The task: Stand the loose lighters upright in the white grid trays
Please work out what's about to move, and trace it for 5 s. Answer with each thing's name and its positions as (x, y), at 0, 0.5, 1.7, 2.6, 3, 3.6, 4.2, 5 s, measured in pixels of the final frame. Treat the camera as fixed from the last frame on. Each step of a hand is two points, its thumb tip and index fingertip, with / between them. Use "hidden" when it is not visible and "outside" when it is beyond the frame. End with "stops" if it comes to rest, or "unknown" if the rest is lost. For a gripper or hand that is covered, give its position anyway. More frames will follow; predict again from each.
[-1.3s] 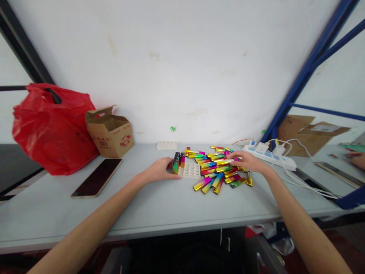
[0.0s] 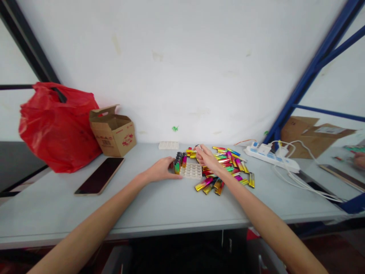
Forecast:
silver-gold lighter: (198, 151) (197, 155) (184, 163) stops
blue-gold lighter: (234, 152) (234, 152) (234, 152) (233, 151) (232, 150) (217, 140) (206, 152) (193, 158)
right hand: (195, 147)/(196, 152) (194, 151)/(200, 160) (197, 153)/(198, 158) (229, 147)/(225, 146) (234, 153)/(233, 151) (222, 137)/(221, 135) (198, 148)/(199, 155) (190, 158)/(193, 162)

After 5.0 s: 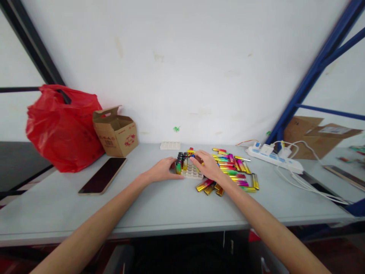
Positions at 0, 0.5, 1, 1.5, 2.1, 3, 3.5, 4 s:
blue-gold lighter: (194, 158) (186, 165) stops
green-gold lighter: hidden hidden hidden hidden hidden (202, 155) (207, 145) (205, 152)
right hand: (191, 158)/(194, 162) (185, 166)/(187, 166) (185, 166)/(186, 163) (187, 163)/(193, 166) (219, 151)/(218, 153) (205, 156)/(202, 152) (204, 147)/(202, 142) (199, 149)/(200, 156)

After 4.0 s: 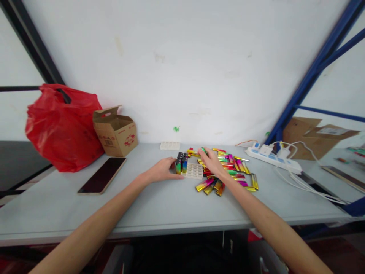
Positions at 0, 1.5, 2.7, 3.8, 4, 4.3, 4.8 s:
green-gold lighter: (204, 152) (185, 168) (181, 171) stops
magenta-gold lighter: hidden hidden (231, 148) (197, 156) (194, 158) (189, 161) (189, 161)
right hand: (198, 149)/(200, 156) (183, 170)/(189, 172) (227, 144)/(226, 145) (191, 155)/(198, 163) (189, 157)/(193, 163) (186, 165)/(191, 165) (217, 156)/(214, 154)

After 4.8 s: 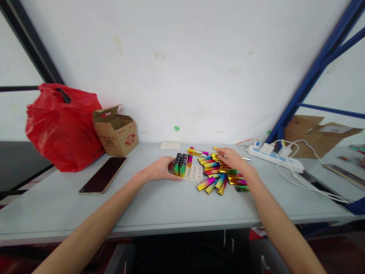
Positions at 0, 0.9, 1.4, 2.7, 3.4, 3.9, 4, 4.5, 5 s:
silver-gold lighter: (221, 155) (215, 147) (211, 151) (194, 159) (189, 161) stops
right hand: (218, 155)/(215, 153) (217, 141)/(217, 143) (210, 142)/(209, 155) (190, 159)/(193, 161) (187, 164)/(197, 168) (226, 152)/(225, 153) (223, 157)/(223, 158) (222, 160)/(222, 162) (222, 151)/(220, 151)

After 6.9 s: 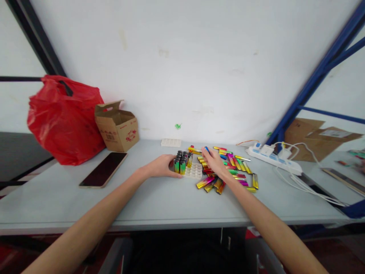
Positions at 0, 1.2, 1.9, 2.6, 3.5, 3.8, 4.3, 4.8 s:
blue-gold lighter: (208, 151) (191, 162) (189, 163) (189, 163) (189, 163) (189, 163) (189, 163) hidden
magenta-gold lighter: hidden hidden (214, 153) (209, 146) (208, 150) (205, 153) (200, 154) (189, 165)
right hand: (202, 148)/(203, 156) (190, 161)/(196, 167) (211, 152)/(210, 150) (211, 147)/(208, 148) (206, 140)/(205, 153) (202, 146)/(206, 156) (197, 149)/(198, 153) (188, 166)/(195, 165)

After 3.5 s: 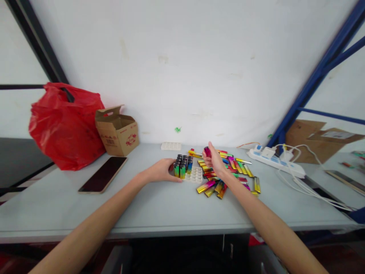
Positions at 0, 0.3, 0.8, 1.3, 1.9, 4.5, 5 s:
magenta-gold lighter: (208, 153) (205, 157) (200, 158) (189, 169) (189, 170) hidden hidden
gold metallic lighter: hidden hidden hidden hidden (208, 156) (189, 169) (188, 169)
right hand: (206, 143)/(205, 157) (202, 150)/(206, 160) (197, 153)/(198, 156) (188, 170)/(195, 169) (202, 153)/(201, 156) (189, 168)/(195, 173) (189, 170)/(193, 173)

